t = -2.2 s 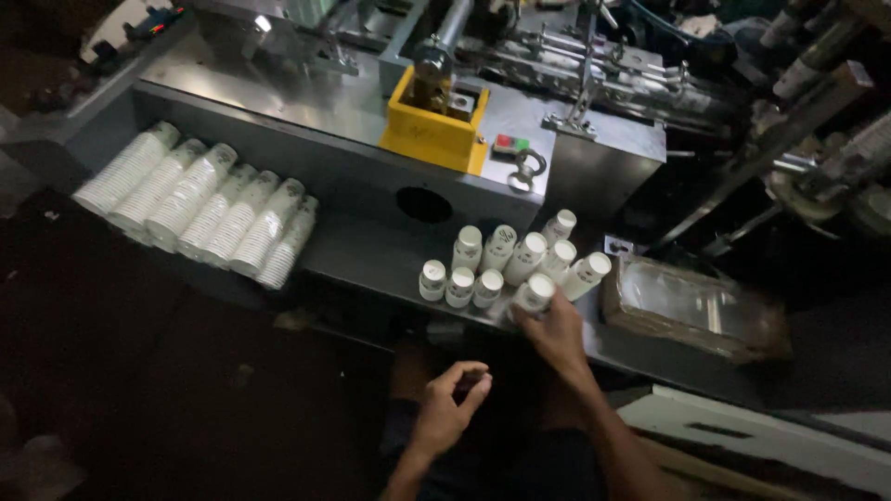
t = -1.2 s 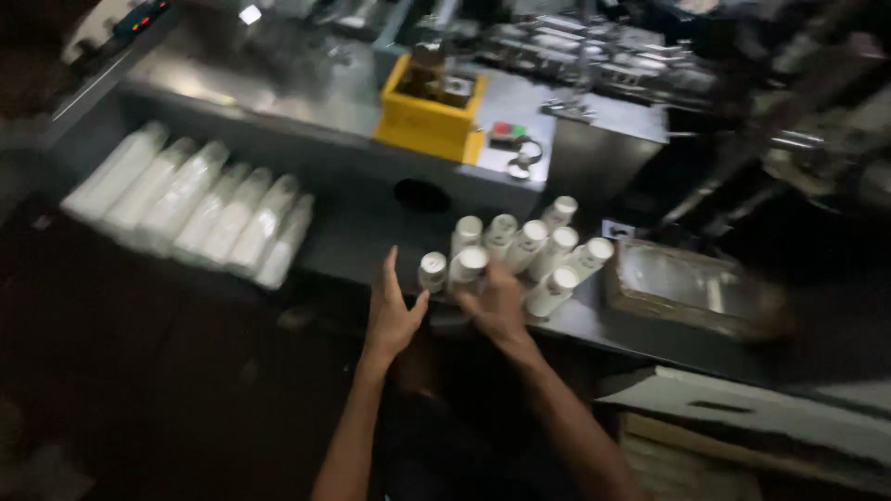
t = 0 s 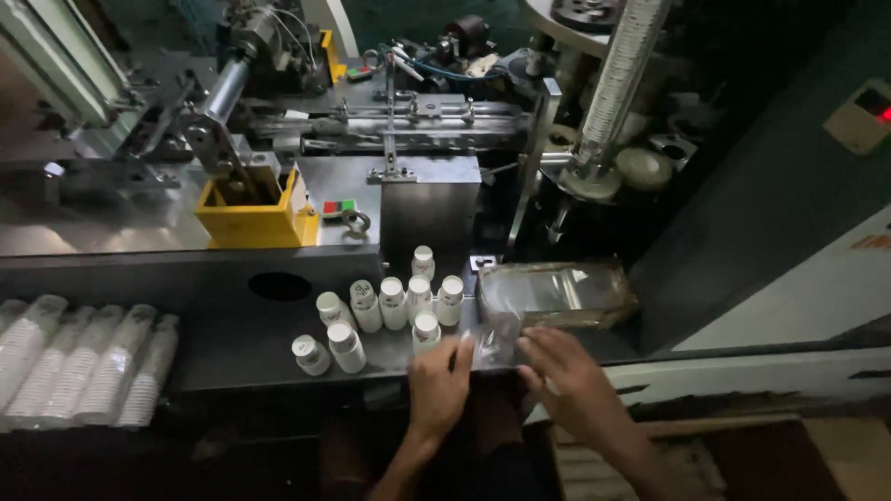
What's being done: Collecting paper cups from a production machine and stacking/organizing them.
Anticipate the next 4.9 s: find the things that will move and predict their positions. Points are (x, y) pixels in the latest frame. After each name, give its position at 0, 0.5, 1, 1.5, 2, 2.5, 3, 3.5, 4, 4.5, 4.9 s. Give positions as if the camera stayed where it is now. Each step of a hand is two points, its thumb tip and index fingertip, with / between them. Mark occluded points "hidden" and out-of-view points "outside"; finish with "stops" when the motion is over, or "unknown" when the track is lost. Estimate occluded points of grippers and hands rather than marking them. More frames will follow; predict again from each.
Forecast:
white paper cup stack: (426, 333) (426, 333) (426, 333) (436, 368) (471, 440) (546, 411) hidden hidden hidden hidden hidden
clear plastic sleeve: (496, 338) (467, 426) (456, 395) (438, 363) (472, 439) (547, 410) hidden hidden hidden hidden hidden
clear plastic sleeve: hidden hidden hidden hidden hidden hidden (523, 302) (508, 303) (470, 398) (440, 429) (416, 458)
left hand: (476, 345)/(475, 348) (439, 394)/(434, 421) (418, 390)/(421, 395) (415, 383)/(410, 382) (448, 394)/(450, 397) (455, 412)/(453, 402) (485, 399)/(482, 383) (481, 364)/(468, 338) (448, 388)/(445, 410) (392, 395)/(396, 423) (396, 435)/(398, 443)
right hand: (518, 381)/(515, 350) (477, 415)/(466, 399) (459, 370)/(446, 381) (453, 366)/(453, 364) (460, 408)/(446, 412) (543, 404)/(542, 393) (545, 292)/(536, 283) (530, 320)/(526, 302) (479, 391)/(476, 374) (451, 389)/(441, 373) (424, 416)/(428, 428)

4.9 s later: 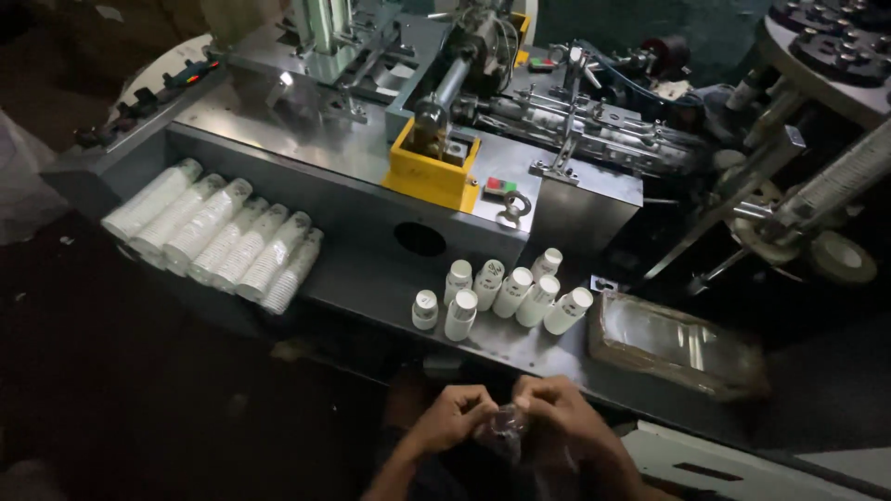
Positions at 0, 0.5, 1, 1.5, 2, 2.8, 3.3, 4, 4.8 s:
white paper cup stack: (461, 315) (461, 315) (534, 399) (568, 430) hidden hidden hidden hidden hidden
white paper cup stack: (458, 280) (458, 280) (458, 280) (458, 280) (458, 280) (458, 280) (458, 280) (458, 280) (509, 345)
clear plastic sleeve: (504, 430) (473, 312) (535, 399) (568, 430) hidden hidden hidden hidden hidden
clear plastic sleeve: hidden hidden hidden hidden (654, 327) (623, 358) (543, 412) (515, 447) (534, 356)
left hand: (495, 400)/(490, 409) (451, 316)/(445, 320) (492, 348)/(510, 347) (540, 407)/(539, 397) (471, 317)/(448, 295) (542, 390)/(512, 343) (532, 402)/(519, 413) (504, 421)/(499, 431) (475, 342)/(487, 346)
right hand: (524, 396)/(522, 409) (479, 319)/(476, 313) (509, 355)/(508, 341) (555, 442)/(563, 414) (677, 333)/(674, 332) (628, 388)/(622, 372) (554, 420)/(559, 395) (540, 414)/(536, 424) (507, 345)/(512, 335)

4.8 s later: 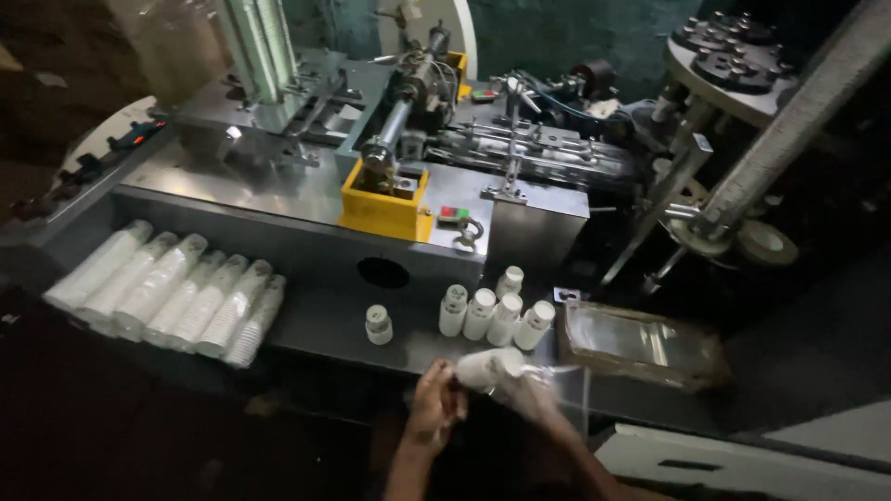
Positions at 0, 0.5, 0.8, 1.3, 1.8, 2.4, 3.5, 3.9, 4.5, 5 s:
white paper cup stack: (487, 369) (539, 471) outside hidden hidden hidden hidden hidden hidden hidden
white paper cup stack: (533, 324) (533, 324) (533, 324) (533, 324) (533, 324) (533, 324) (533, 324) (533, 324) (533, 324) (547, 376)
clear plastic sleeve: (512, 376) (540, 469) outside hidden hidden hidden hidden hidden hidden hidden
clear plastic sleeve: hidden hidden hidden (608, 328) (553, 403) (537, 423) (528, 463) (518, 456) (529, 344) (537, 376)
left hand: (452, 369)/(464, 371) (529, 424)/(521, 423) (530, 425)/(525, 415) (528, 429)/(528, 419) (541, 411)/(536, 420) (527, 416)/(528, 417) (509, 435)/(513, 458) (532, 426)/(514, 432) (513, 331)/(509, 330) (514, 371)/(528, 377)
right hand: (485, 369)/(489, 357) (524, 456)/(527, 437) (590, 482)/(594, 474) (631, 331)/(631, 326) (576, 407)/(578, 383) (556, 441)/(553, 416) (551, 456)/(555, 437) (524, 473)/(522, 471) (543, 321)/(541, 319) (547, 384)/(542, 377)

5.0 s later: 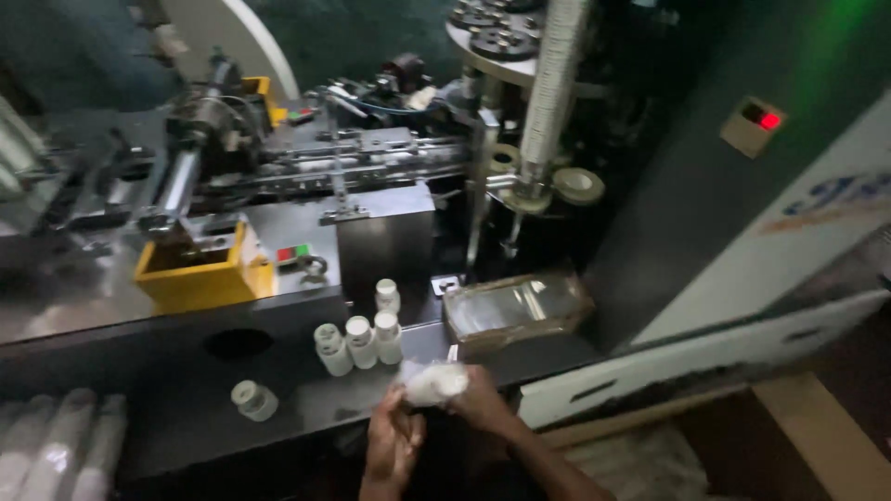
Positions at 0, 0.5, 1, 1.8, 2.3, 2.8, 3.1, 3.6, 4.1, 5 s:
white paper cup stack: (436, 384) (485, 445) hidden hidden hidden hidden hidden hidden hidden hidden
white paper cup stack: (387, 337) (387, 337) (387, 337) (387, 337) (387, 337) (387, 337) (387, 337) (413, 381) (478, 447) hidden
clear plastic sleeve: (433, 383) (489, 441) hidden hidden hidden hidden hidden hidden hidden hidden
clear plastic sleeve: hidden hidden (487, 316) (467, 315) (422, 412) (431, 440) (400, 338) (426, 372) (485, 440) hidden
left hand: (408, 389)/(425, 388) (470, 433)/(464, 428) (473, 422)/(471, 418) (439, 322)/(439, 329) (396, 409)/(408, 425) (405, 421)/(411, 432) (370, 348)/(371, 351) (374, 394)/(388, 391) (462, 432)/(455, 429) (443, 398)/(425, 370)
right hand: (445, 386)/(440, 380) (473, 466)/(467, 428) (505, 321)/(504, 318) (486, 318)/(485, 313) (452, 393)/(447, 384) (440, 405)/(439, 418) (406, 325)/(400, 331) (427, 380)/(425, 374) (462, 445)/(457, 416) (498, 345)/(493, 335)

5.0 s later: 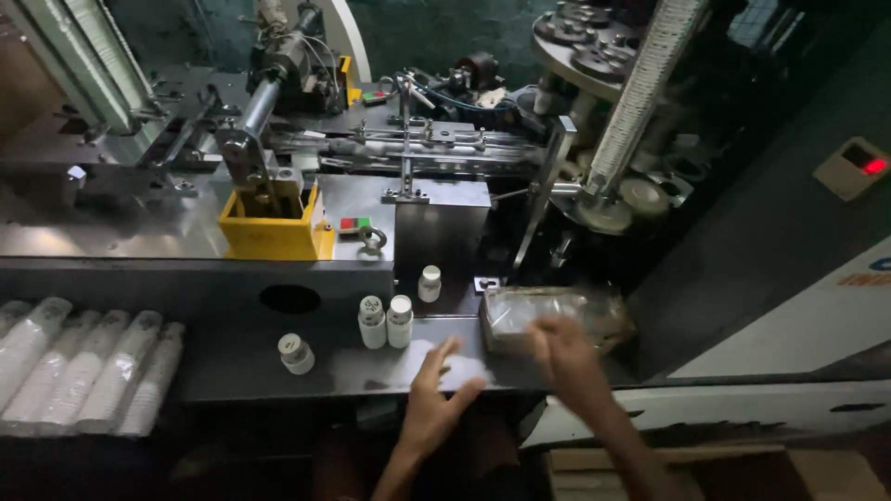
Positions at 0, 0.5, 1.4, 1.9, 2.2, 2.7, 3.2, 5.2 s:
short paper cup stack: (295, 354) (295, 354) (295, 354) (295, 354) (295, 354) (295, 354) (293, 360) (267, 361)
white paper cup stack: (400, 321) (400, 321) (400, 321) (428, 356) (475, 423) hidden hidden hidden
printed paper cup stack: (372, 321) (372, 321) (372, 321) (372, 321) (372, 321) (372, 321) (376, 315) (350, 342)
clear plastic sleeve: (521, 317) (465, 419) (406, 325) (429, 355) (476, 423) hidden hidden hidden
left hand: (476, 376)/(462, 347) (458, 392)/(453, 417) (386, 326)/(391, 326) (394, 368)/(394, 368) (443, 385)/(453, 393) (414, 395)/(405, 383) (314, 370)/(282, 351) (357, 390)/(340, 371)
right hand: (537, 338)/(533, 327) (483, 400)/(484, 381) (419, 302)/(409, 310) (434, 368)/(428, 357) (444, 370)/(435, 377) (508, 447)/(493, 433) (367, 339)/(387, 314) outside

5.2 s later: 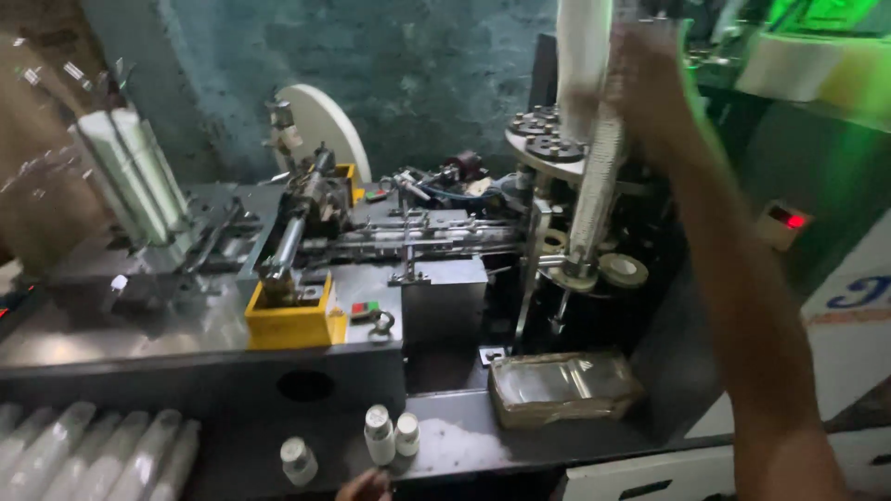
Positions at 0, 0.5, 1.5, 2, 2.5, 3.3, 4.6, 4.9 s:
long paper cup stack: (583, 58) (503, 414) (442, 470) (443, 476) (441, 478) (470, 474) (453, 493) (451, 487)
white paper cup stack: hidden hidden (433, 396) (450, 370) (457, 422) (460, 419) (454, 410) (450, 411)
left hand: (390, 482)/(373, 462) (444, 494)/(432, 454) (460, 487)/(437, 463) (464, 495)/(443, 462) (461, 490)/(440, 474) (487, 491)/(470, 465) outside/(448, 489) outside/(446, 485)
right hand: (573, 105)/(593, 79) (558, 362)/(544, 344) (433, 429)/(426, 394) (434, 408)/(433, 382) (464, 444)/(467, 405) (457, 443)/(454, 412) (460, 451)/(456, 413) (452, 442)/(450, 406)

